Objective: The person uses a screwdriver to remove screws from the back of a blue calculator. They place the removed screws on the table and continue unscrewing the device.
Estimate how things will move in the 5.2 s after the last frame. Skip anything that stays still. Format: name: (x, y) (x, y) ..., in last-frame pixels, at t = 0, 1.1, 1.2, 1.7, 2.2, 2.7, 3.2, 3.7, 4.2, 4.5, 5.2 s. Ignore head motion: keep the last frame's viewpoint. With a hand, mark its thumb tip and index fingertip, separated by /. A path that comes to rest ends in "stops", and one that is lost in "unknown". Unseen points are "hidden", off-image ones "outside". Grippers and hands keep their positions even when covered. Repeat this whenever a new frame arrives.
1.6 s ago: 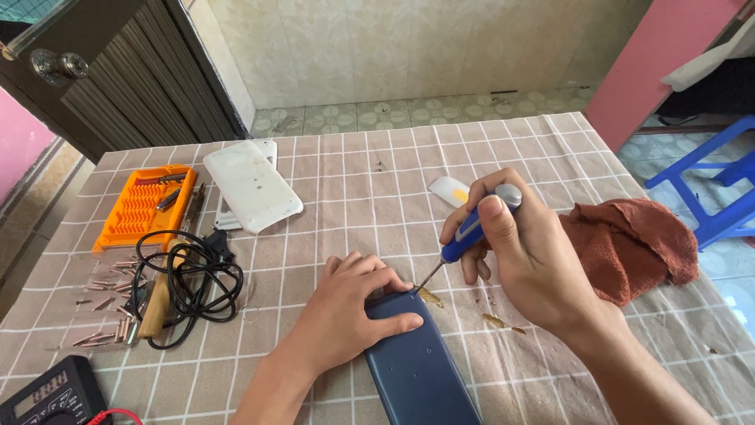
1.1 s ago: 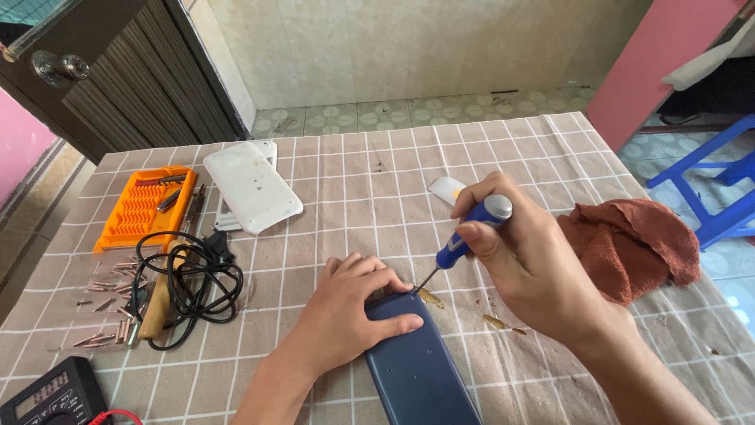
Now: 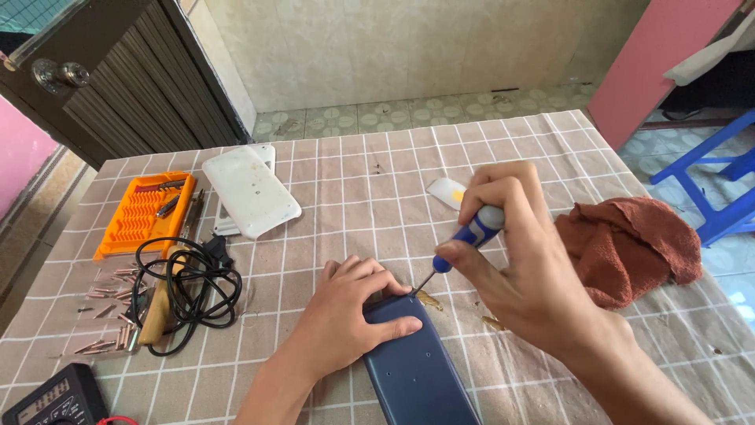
blue and grey screwdriver: (465, 242) (463, 244) (466, 241) (461, 249) (458, 242) (456, 240) (488, 247) (444, 291) (444, 292) (447, 286) (440, 292)
right hand: (449, 237)/(464, 220) (441, 255)/(459, 222) (445, 254)/(452, 189) (437, 254)/(459, 235) (460, 252)/(467, 227) (442, 252)/(453, 214) (445, 255)/(451, 251) (415, 301)/(430, 305) (421, 307)/(428, 302) (419, 299)/(432, 298) (418, 307)/(427, 299)

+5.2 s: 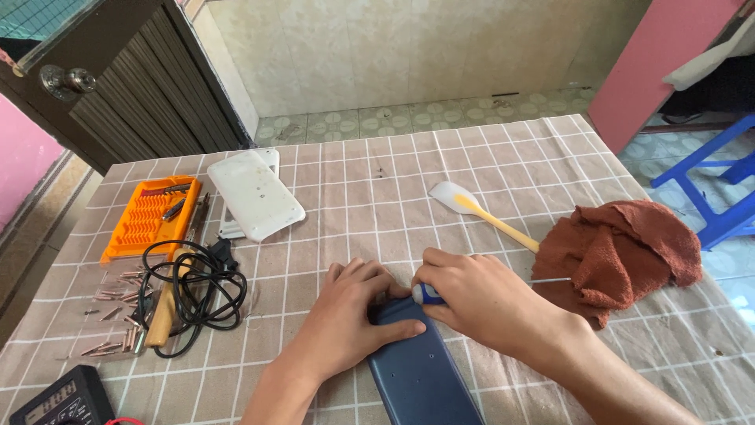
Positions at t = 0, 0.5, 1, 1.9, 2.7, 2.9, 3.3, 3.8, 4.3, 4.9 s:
blue and grey screwdriver: (444, 294) (467, 245) (391, 143) (467, 197) (376, 264) (372, 270) (380, 269) (369, 277) (349, 297) (331, 303)
blue calculator: (419, 368) (417, 364) (405, 340) (403, 353) (417, 385) (427, 378) (422, 369) stops
tiny dark screw: hidden hidden hidden hidden (354, 353) (354, 353) (353, 339) stops
left hand: (426, 329)/(407, 306) (422, 327)/(406, 305) (418, 332)/(402, 304) (398, 300)/(401, 285) (420, 417)/(423, 405) (445, 401)/(434, 397) (427, 387)/(425, 377) stops
right hand: (421, 310)/(430, 301) (435, 251)/(445, 246) (387, 161)/(400, 156) (419, 180)/(421, 190) (392, 185)/(374, 240) (383, 201)/(369, 256) (405, 221)/(384, 264) (387, 239)/(370, 272) (351, 272)/(345, 307) (336, 284)/(319, 272)

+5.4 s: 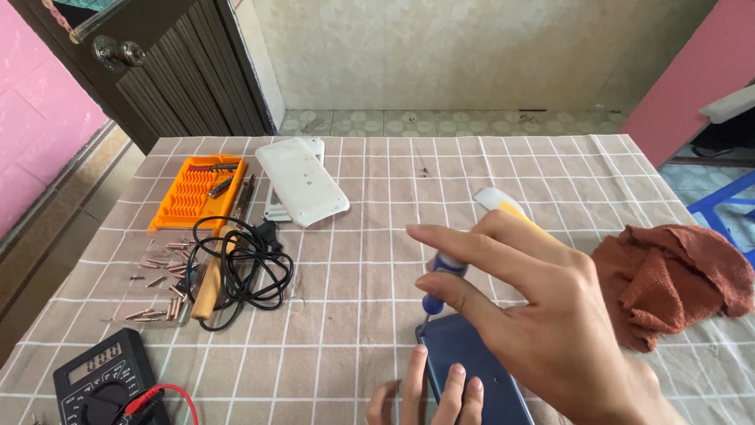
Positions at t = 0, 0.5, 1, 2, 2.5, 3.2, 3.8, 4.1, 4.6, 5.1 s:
blue and grey screwdriver: (438, 292) (449, 275) (454, 273) (465, 273) (459, 284) (466, 264) (470, 260) (472, 282) (472, 271) (457, 266)
right hand: (424, 276)/(413, 235) (437, 263)/(437, 240) (446, 265)/(443, 239) (436, 285)/(447, 238) (421, 295)/(427, 260) (452, 257)/(464, 186) (458, 259)/(462, 188) (446, 270)/(465, 260) (453, 276)/(462, 246) (463, 280)/(452, 222)

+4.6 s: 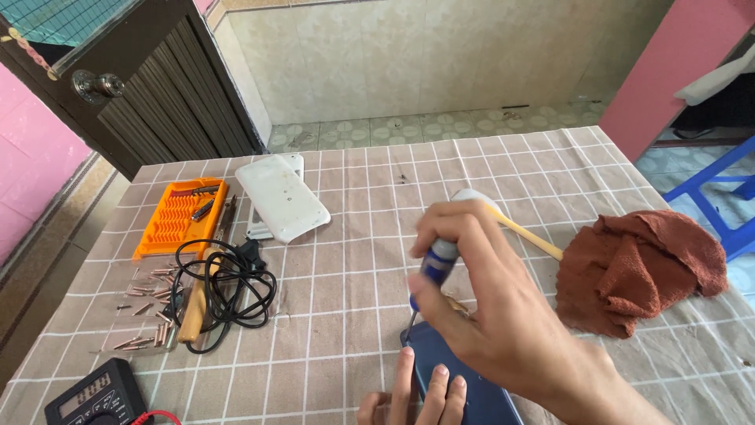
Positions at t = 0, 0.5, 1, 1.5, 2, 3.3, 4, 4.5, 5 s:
blue and grey screwdriver: (431, 275) (417, 271) (427, 267) (427, 271) (437, 276) (423, 263) (420, 255) (425, 259) (440, 268)
right hand: (414, 281)/(420, 251) (425, 284)/(409, 230) (424, 267)/(417, 221) (411, 273)/(424, 214) (408, 281)/(428, 245) (416, 273)/(421, 211) (409, 275)/(417, 206) (408, 265)/(431, 180) (399, 272)/(431, 252)

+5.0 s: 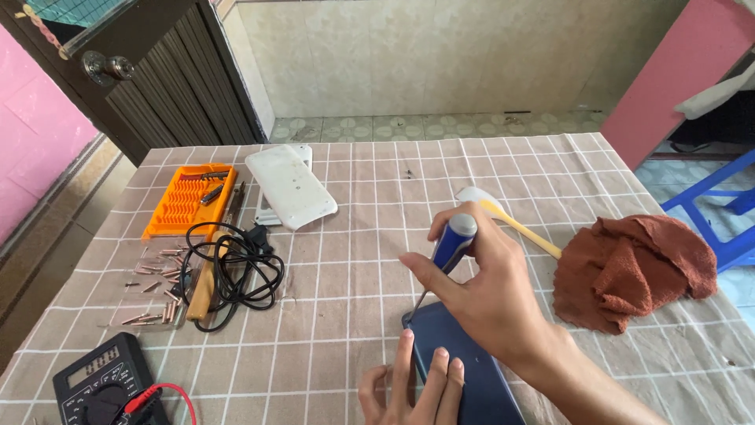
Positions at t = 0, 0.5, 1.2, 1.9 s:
blue and grey screwdriver: (445, 256) (456, 245) (475, 223) (428, 313)
right hand: (405, 259)/(437, 241) (423, 257)/(443, 190) (453, 241)/(453, 199) (414, 325)/(424, 327)

